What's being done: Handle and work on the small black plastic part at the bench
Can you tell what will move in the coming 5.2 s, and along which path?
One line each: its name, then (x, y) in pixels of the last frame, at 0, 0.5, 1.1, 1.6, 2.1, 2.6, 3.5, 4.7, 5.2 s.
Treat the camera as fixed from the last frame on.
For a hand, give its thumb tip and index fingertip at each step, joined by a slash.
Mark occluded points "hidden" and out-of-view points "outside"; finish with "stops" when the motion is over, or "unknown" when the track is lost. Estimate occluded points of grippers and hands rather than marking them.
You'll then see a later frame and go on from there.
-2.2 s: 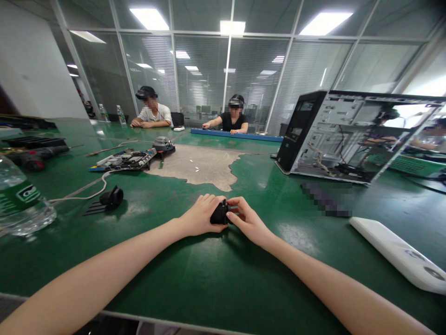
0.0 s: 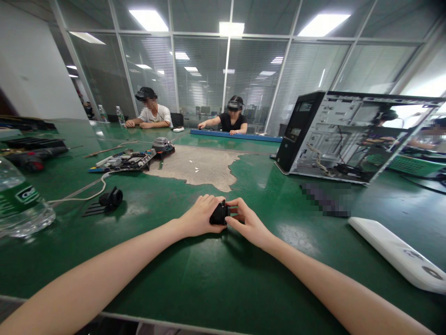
right hand: (227, 218)/(226, 208) (227, 217)/(225, 206) (228, 217)/(225, 205) (228, 216)/(226, 205) (228, 216)/(226, 208) (228, 218)/(225, 207) (224, 217)/(227, 208) (225, 212)/(225, 208) (225, 209)/(225, 207)

